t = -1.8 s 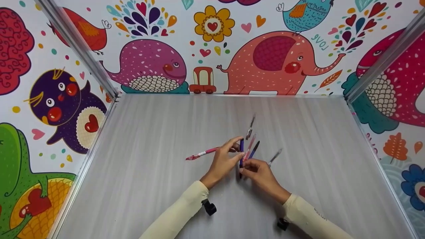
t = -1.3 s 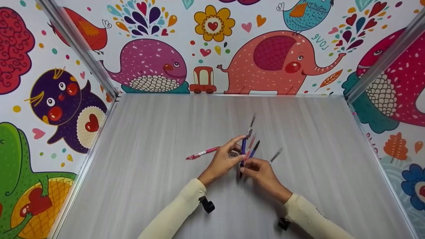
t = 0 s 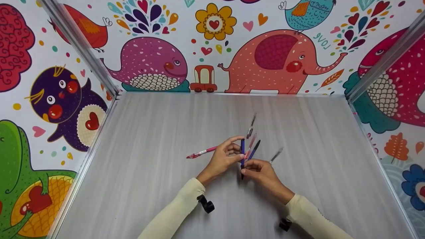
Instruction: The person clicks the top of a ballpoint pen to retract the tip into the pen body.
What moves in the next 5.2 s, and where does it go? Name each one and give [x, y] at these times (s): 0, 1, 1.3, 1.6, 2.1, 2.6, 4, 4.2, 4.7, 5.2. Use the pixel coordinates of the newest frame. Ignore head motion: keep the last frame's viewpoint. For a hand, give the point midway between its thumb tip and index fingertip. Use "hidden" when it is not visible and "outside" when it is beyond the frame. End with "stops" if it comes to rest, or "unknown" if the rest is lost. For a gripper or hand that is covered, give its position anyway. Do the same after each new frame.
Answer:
purple pen with black grip: [242, 159] [241, 161] [240, 160] [240, 160] [237, 156] [231, 152] [221, 149] [219, 146] [216, 144] [212, 143]
left hand: [244, 150] [242, 153] [242, 151] [240, 150] [234, 147] [223, 147] [212, 151] [210, 149] [206, 146] [202, 145]
right hand: [242, 173] [241, 175] [240, 175] [240, 174] [240, 170] [238, 164] [230, 154] [228, 151] [226, 150] [223, 148]

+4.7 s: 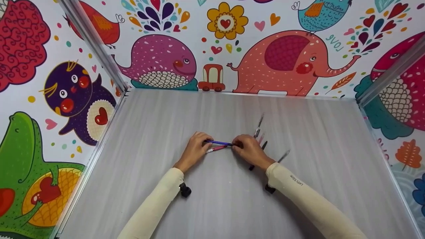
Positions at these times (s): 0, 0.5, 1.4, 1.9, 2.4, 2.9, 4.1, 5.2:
left hand: [212, 145] [209, 144] [211, 142] [225, 148] [236, 155] [244, 159] [253, 167] [250, 164]
right hand: [232, 150] [230, 148] [236, 147] [245, 151] [253, 153] [259, 154] stops

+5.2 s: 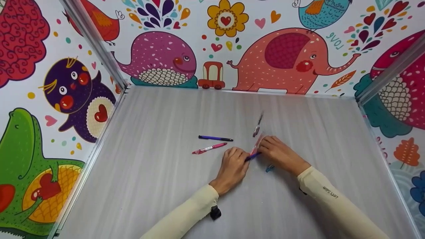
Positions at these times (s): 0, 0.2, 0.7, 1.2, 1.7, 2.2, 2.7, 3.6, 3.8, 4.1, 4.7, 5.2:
purple pen with black grip: [256, 154] [255, 154] [252, 155] [249, 154] [248, 154] [247, 156] [246, 158] [247, 160] stops
left hand: [249, 162] [248, 161] [246, 159] [245, 153] [244, 146] [246, 143] [247, 145] [248, 147] [249, 148] [250, 150] stops
right hand: [259, 154] [260, 155] [256, 159] [253, 162] [249, 163] [247, 164] [246, 167] [246, 169] stops

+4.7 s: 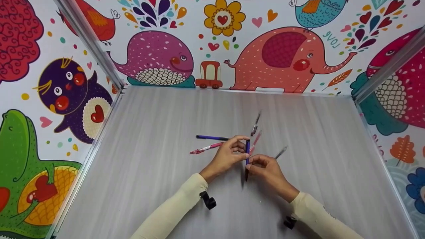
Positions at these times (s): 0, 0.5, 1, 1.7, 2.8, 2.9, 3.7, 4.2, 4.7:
purple pen with black grip: [247, 160] [247, 161] [246, 160] [247, 160] [243, 163] [243, 163] [240, 162] [234, 160] [224, 155]
left hand: [250, 151] [249, 152] [248, 150] [245, 151] [239, 165] [239, 165] [235, 165] [227, 162] [217, 157]

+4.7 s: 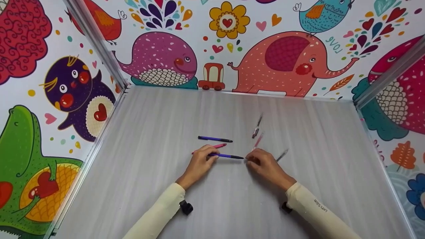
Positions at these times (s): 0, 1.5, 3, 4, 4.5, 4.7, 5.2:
purple pen with black grip: [226, 156] [200, 144] stops
left hand: [219, 158] [194, 148] [204, 151] [240, 160] [247, 159] [249, 157] [249, 154]
right hand: [246, 165] [266, 152] [262, 143] [259, 140] stops

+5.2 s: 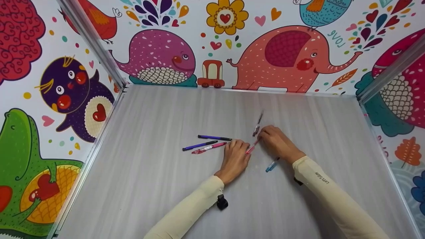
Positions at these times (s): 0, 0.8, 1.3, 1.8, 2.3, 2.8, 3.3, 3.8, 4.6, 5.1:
translucent pink pen: [254, 145] [255, 144] [254, 148] [253, 149] [252, 151] [252, 152] [252, 154] [252, 156] stops
left hand: [250, 152] [250, 151] [250, 153] [247, 153] [247, 151] [249, 146] [252, 143] [256, 144] stops
right hand: [259, 140] [262, 144] [260, 149] [260, 151] [258, 158] [256, 161] [252, 164] stops

